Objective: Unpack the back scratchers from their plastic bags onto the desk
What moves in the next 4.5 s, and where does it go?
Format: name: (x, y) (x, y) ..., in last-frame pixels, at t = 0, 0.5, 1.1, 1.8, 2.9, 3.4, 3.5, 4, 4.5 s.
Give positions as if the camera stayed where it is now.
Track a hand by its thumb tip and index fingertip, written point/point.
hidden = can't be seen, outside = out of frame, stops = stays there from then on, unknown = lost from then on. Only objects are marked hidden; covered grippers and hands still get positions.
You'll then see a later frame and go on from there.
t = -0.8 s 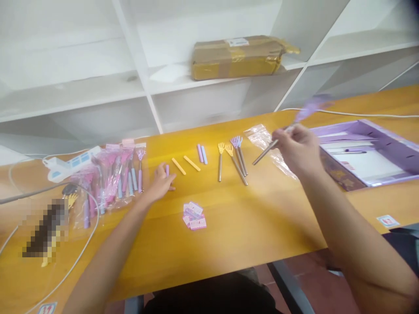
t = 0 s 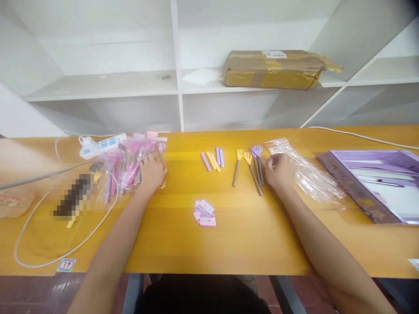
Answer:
purple back scratcher: (161, 159) (172, 172) (173, 231) (169, 231) (212, 206) (212, 208) (211, 205) (209, 198) (231, 228)
purple handle grip: hidden hidden (148, 250) (147, 250) (192, 222) (195, 217) (196, 213) (195, 207) (204, 225)
clear plastic bag: (161, 161) (175, 169) (174, 231) (170, 231) (234, 185) (298, 168) (317, 163) (311, 171) (311, 171)
pink and purple label card: (162, 140) (196, 149) (204, 205) (201, 199) (203, 206) stops
left hand: (165, 167)/(158, 160) (174, 172)/(173, 181) (202, 218)/(202, 214) (198, 214)/(201, 202) (199, 221)/(197, 225) (198, 223)/(194, 231) (196, 213)/(193, 227) (196, 211)/(192, 222) (204, 230)/(196, 229)
right hand: (271, 160)/(271, 159) (243, 170)/(242, 162) (203, 198)/(202, 190) (208, 199)/(207, 199) (255, 167)/(247, 176) unknown

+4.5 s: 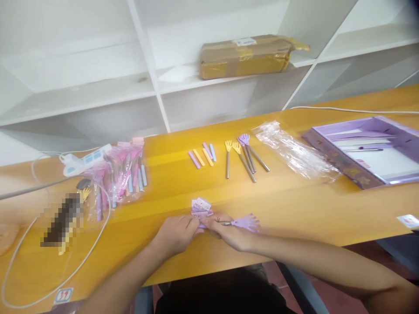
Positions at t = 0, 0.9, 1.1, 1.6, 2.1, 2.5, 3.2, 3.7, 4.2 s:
purple back scratcher: (228, 223) (371, 173) (270, 150) (243, 163) stops
purple handle grip: (200, 225) (165, 182) (182, 164) (199, 162) stops
pink back scratcher: hidden hidden hidden hidden (134, 167) (149, 167) (186, 225) (173, 236) (172, 238)
pink handle grip: hidden hidden hidden hidden hidden hidden (174, 257) (152, 265) (150, 263)
clear plastic bag: hidden hidden hidden hidden (133, 170) (148, 169) (186, 228) (173, 237) (171, 238)
pink and purple label card: hidden hidden hidden hidden (137, 143) (154, 146) (203, 183) (200, 199) (202, 205)
left hand: (202, 230)/(195, 230) (165, 187)/(167, 185) (181, 171)/(180, 162) (158, 173)/(158, 167) (149, 168)/(140, 163) (152, 169)/(146, 163) (200, 221)/(201, 213) (198, 218)/(203, 207) (198, 221)/(204, 209)
right hand: (202, 218)/(218, 232) (335, 162)/(358, 183) (262, 154)/(274, 159) (240, 160)/(242, 159) (240, 158)/(246, 162) (237, 161)/(243, 165) (201, 193)/(202, 189) (206, 190)/(205, 185) (205, 195)/(208, 199)

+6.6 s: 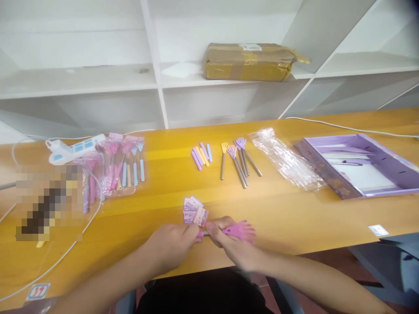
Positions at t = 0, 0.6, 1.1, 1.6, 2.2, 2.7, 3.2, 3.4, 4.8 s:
pink back scratcher: (224, 232) (291, 149) (239, 144) (240, 151) (241, 160) (242, 160) (241, 163) (239, 163) (243, 162)
pink handle grip: (199, 234) (171, 177) (188, 159) (192, 165) stops
blue back scratcher: (141, 160) (141, 160) (141, 160) (141, 160) (141, 160) (140, 159) (139, 158) (140, 159) (171, 219)
clear plastic bag: (141, 164) (141, 164) (141, 164) (141, 164) (141, 164) (140, 162) (139, 160) (140, 161) (172, 218)
pink and purple label card: hidden hidden hidden hidden hidden hidden (136, 141) (137, 141) (201, 192)
left hand: (198, 240)/(192, 244) (175, 182)/(172, 176) (189, 167)/(189, 158) (193, 169)/(195, 160) (191, 170)/(194, 163) (152, 159)/(151, 154) (144, 161)/(135, 156) (145, 161)/(135, 157) (187, 217)/(184, 204)
right hand: (205, 225)/(214, 249) (289, 150)/(297, 158) (230, 141)/(228, 140) unknown

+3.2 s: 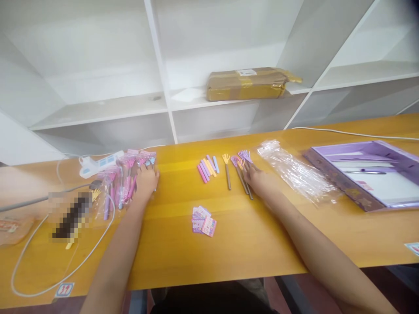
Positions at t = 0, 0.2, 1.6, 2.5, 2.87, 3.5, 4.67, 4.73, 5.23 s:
blue back scratcher: (153, 169) (154, 170) (181, 225) (176, 221) (172, 221) (190, 219) (197, 210) (202, 210) (226, 236)
blue handle grip: hidden hidden hidden hidden (154, 243) hidden (177, 221) (184, 218) (203, 234)
clear plastic bag: (153, 171) (154, 172) (182, 224) (183, 215) (179, 215) (210, 193) (283, 166) (293, 172) (293, 172)
pink and purple label card: (151, 154) (152, 155) (208, 200) (217, 190) (191, 234) stops
left hand: (157, 172)/(150, 168) (158, 172)/(150, 169) (196, 223)/(193, 211) (191, 218)/(195, 206) (188, 210)/(191, 208) (195, 228)/(194, 232) (191, 218)/(196, 224) (193, 221)/(197, 227) (202, 240)/(200, 245)
right hand: (246, 173)/(250, 173) (243, 174)/(250, 173) (201, 205)/(204, 199) (220, 186)/(220, 191) (202, 213)/(203, 202) (225, 175)/(222, 181) (275, 158)/(276, 161) (250, 179)/(252, 180) (205, 229)/(214, 248)

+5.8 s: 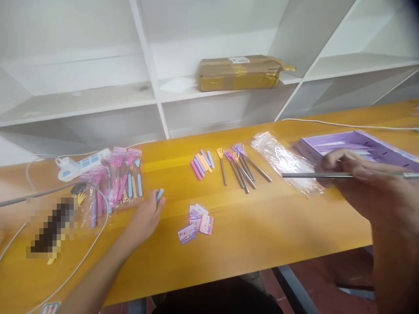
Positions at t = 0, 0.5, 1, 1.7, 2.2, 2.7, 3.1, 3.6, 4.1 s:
blue back scratcher: (357, 175) (246, 167) (244, 171) stops
blue handle grip: (159, 195) (190, 195) stops
blue back scratcher: (138, 175) (138, 175) (141, 180) (184, 217) (169, 223) (173, 229) (172, 231) (172, 232) (169, 228)
blue handle grip: (139, 186) hidden hidden (185, 234) (150, 241) (152, 247) stops
clear plastic bag: (139, 178) (140, 180) (141, 182) (181, 223) (169, 223) (173, 229) (173, 230) (173, 231) (179, 219)
pink and purple label card: hidden hidden (143, 160) (181, 180) (197, 193) (202, 201) (202, 201) (203, 206) (197, 222)
left hand: (164, 197)/(163, 196) (156, 181)/(153, 174) (141, 187)/(137, 172) (184, 199)/(170, 185) (185, 217)/(193, 204) (192, 221)/(202, 214) (192, 222)/(203, 217) (192, 226)/(204, 214) (189, 217)/(194, 231)
right hand: (349, 165)/(353, 183) (243, 165)/(246, 164) (248, 163)/(245, 163) (212, 195)/(207, 195) (204, 199)/(205, 183) (210, 194)/(209, 189) (212, 198)/(205, 193) (209, 198)/(209, 200) (199, 219)/(195, 209)

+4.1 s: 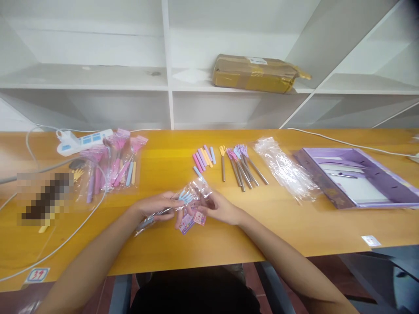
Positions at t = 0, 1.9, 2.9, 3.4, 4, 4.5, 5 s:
blue back scratcher: (167, 209) (204, 189) (305, 158) (245, 165) (249, 167) stops
blue handle grip: (144, 226) (189, 198) (179, 176) (195, 171) stops
clear plastic bag: (177, 203) (287, 163) (290, 170) stops
bagged pink back scratcher: (125, 166) (125, 166) (125, 166) (122, 163) (175, 213) stops
left hand: (186, 203)/(189, 217) (190, 200)/(187, 211) (170, 171)/(169, 163) (133, 166)/(128, 159) (186, 217)/(193, 200) (190, 211)/(197, 193) (188, 210)/(194, 190)
right hand: (196, 207)/(192, 197) (260, 159)/(259, 159) (286, 159)/(289, 164) (243, 163)/(246, 164) (204, 187)/(205, 174) (213, 193)/(203, 190) (209, 189)/(205, 183)

